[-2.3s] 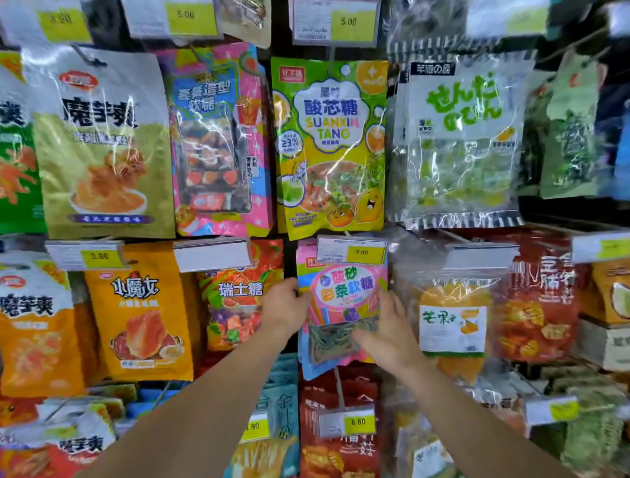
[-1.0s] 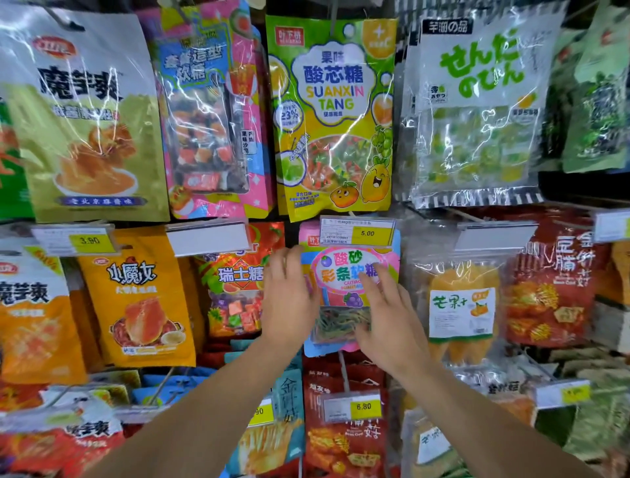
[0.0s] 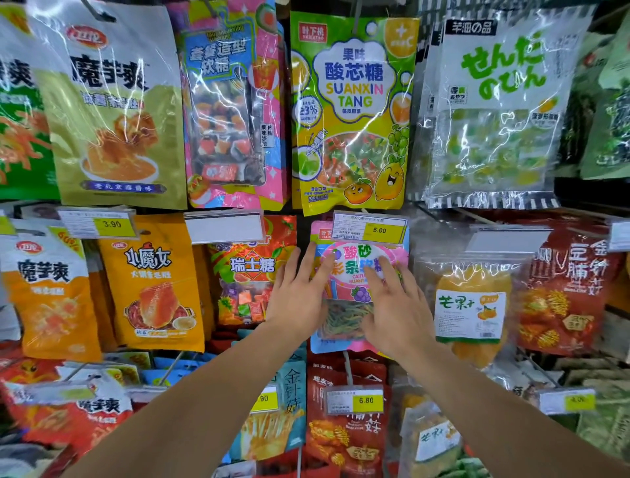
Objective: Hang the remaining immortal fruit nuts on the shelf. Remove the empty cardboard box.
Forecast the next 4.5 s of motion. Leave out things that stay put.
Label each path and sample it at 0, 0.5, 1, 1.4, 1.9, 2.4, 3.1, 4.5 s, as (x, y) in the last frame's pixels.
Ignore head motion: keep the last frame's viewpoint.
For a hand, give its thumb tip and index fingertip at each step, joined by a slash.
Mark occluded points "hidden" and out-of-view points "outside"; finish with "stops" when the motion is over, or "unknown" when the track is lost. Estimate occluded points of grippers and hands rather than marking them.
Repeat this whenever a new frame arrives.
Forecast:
left hand: (324, 298)/(331, 251) (316, 324)/(314, 270) (244, 452)/(239, 379) outside outside outside outside unknown
right hand: (364, 311)/(368, 259) (355, 333)/(360, 285) (283, 476)/(300, 406) outside outside outside outside unknown

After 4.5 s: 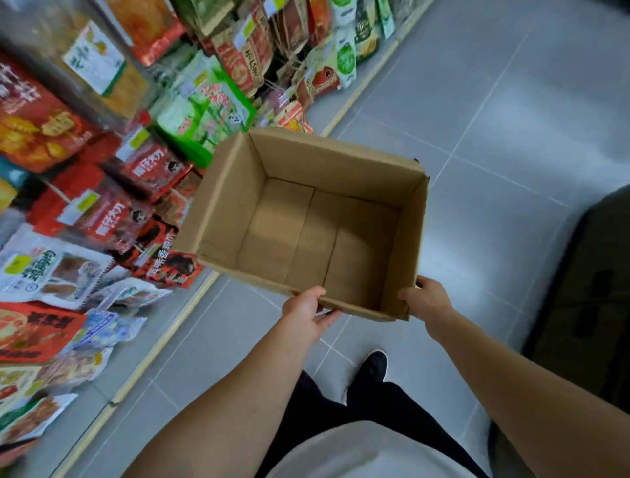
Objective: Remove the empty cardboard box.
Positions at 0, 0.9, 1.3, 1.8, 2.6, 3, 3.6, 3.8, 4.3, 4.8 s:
empty brown cardboard box: (313, 227) outside outside outside outside outside outside outside outside outside
left hand: (329, 292)/(326, 297) (527, 80)/(517, 86) (627, 12)/(608, 24) outside outside outside outside outside outside outside
right hand: (403, 295)/(401, 284) (584, 112)/(582, 107) outside outside outside outside outside outside outside outside

